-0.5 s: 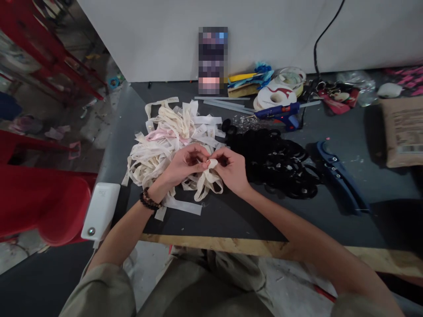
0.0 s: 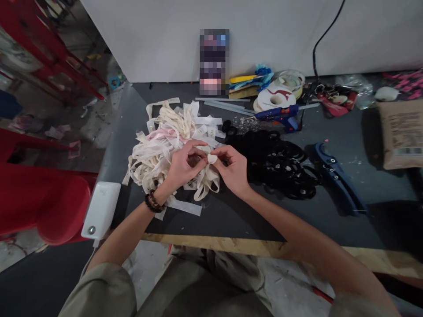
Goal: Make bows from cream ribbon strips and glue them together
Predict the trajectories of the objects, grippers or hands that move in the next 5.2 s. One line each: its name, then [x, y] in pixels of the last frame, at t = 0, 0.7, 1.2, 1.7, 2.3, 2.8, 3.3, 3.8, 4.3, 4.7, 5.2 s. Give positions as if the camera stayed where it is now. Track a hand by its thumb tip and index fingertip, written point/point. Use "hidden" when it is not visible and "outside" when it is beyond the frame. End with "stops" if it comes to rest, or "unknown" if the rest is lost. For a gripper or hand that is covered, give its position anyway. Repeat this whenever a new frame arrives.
cream ribbon bow: [209, 170] [207, 170] [207, 168] [207, 168] [207, 167] [207, 168] [208, 166] [209, 167] [208, 166] [207, 166] [208, 161]
left hand: [209, 160]/[206, 146] [207, 159]/[203, 129] [207, 155]/[198, 128] [206, 154]/[198, 129] [207, 154]/[199, 133] [205, 154]/[194, 151] [205, 152]/[204, 151] [212, 157]/[207, 153] [212, 158]/[198, 161] [207, 153]/[193, 143] [204, 149]/[199, 144]
right hand: [201, 154]/[207, 157] [204, 154]/[206, 157] [205, 155]/[209, 151] [205, 155]/[210, 150] [207, 154]/[212, 149] [206, 156]/[210, 149] [207, 153]/[213, 149] [208, 153]/[215, 149] [208, 155]/[212, 149] [207, 153]/[214, 144] [204, 153]/[214, 145]

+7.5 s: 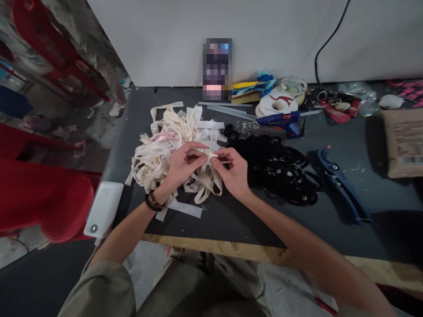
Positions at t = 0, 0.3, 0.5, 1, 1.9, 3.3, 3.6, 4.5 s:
left hand: [210, 157]/[205, 149] [208, 155]/[202, 155] [208, 154]/[204, 155] [207, 153]/[206, 154] [212, 159]/[210, 157] [209, 158]/[200, 141] [206, 155]/[199, 140] [210, 159]/[204, 142]
right hand: [207, 157]/[209, 156] [207, 158]/[210, 153] [208, 157]/[210, 153] [207, 157]/[211, 152] [206, 157]/[213, 152] [219, 150]/[224, 147] [211, 154]/[218, 144] [207, 155]/[212, 149]

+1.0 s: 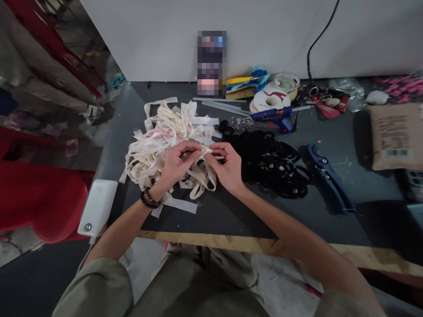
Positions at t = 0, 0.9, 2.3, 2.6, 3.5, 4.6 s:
left hand: [202, 148]/[201, 150] [207, 154]/[205, 153] [203, 154]/[195, 137] [201, 150]/[194, 136] [205, 154]/[199, 138] [206, 153]/[205, 154]
right hand: [202, 153]/[206, 148] [202, 153]/[208, 147] [213, 145]/[219, 143] [206, 149]/[213, 139] [202, 151]/[207, 144] [199, 153]/[209, 146]

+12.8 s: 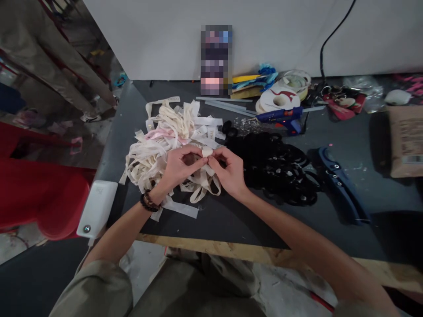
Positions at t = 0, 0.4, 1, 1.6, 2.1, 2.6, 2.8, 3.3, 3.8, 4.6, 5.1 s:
blue hot glue gun: [282, 117] [282, 117] [282, 117] [282, 117] [282, 117] [282, 117] [282, 117] [286, 114] [297, 88] [242, 122] [240, 122]
left hand: [213, 160]/[203, 159] [211, 160]/[195, 162] [201, 150]/[192, 139] [199, 146]/[198, 151] [210, 158]/[202, 145] [215, 140]/[211, 143] [213, 144]/[211, 146] [203, 149]/[210, 155] [204, 155]/[209, 159] [199, 155]/[204, 160] [198, 153]/[205, 160]
right hand: [206, 158]/[207, 162] [205, 157]/[208, 164] [197, 159]/[206, 155] [207, 150]/[208, 160] [207, 151]/[210, 163] [295, 117]/[326, 116] [288, 132]/[293, 120] [281, 126]/[284, 122] [297, 104]/[297, 101] [236, 133]/[247, 123] [243, 131]/[245, 125]

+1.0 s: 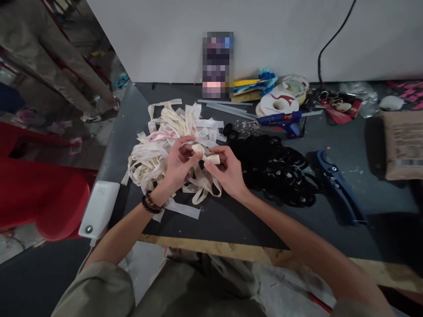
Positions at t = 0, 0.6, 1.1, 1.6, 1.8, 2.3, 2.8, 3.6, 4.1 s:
cream ribbon bow: [206, 167] [207, 165] [207, 165] [212, 159] [212, 161] [211, 165] stops
blue hot glue gun: [282, 122] [282, 122] [282, 122] [282, 122] [282, 122] [286, 117] [297, 92] [244, 124] [241, 124]
left hand: [203, 151]/[194, 140] [201, 147]/[199, 151] [211, 159]/[203, 146] [216, 141]/[213, 144] [215, 145]/[213, 147] [205, 150]/[211, 156] [205, 156]/[210, 160] [200, 156]/[205, 161] [199, 154]/[206, 160]
right hand: [199, 160]/[207, 155] [208, 151]/[209, 161] [209, 152]/[211, 163] [294, 119]/[324, 119] [287, 134]/[292, 123] [280, 128]/[283, 124] [296, 107]/[296, 104] [237, 134]/[247, 124] [244, 133]/[246, 127]

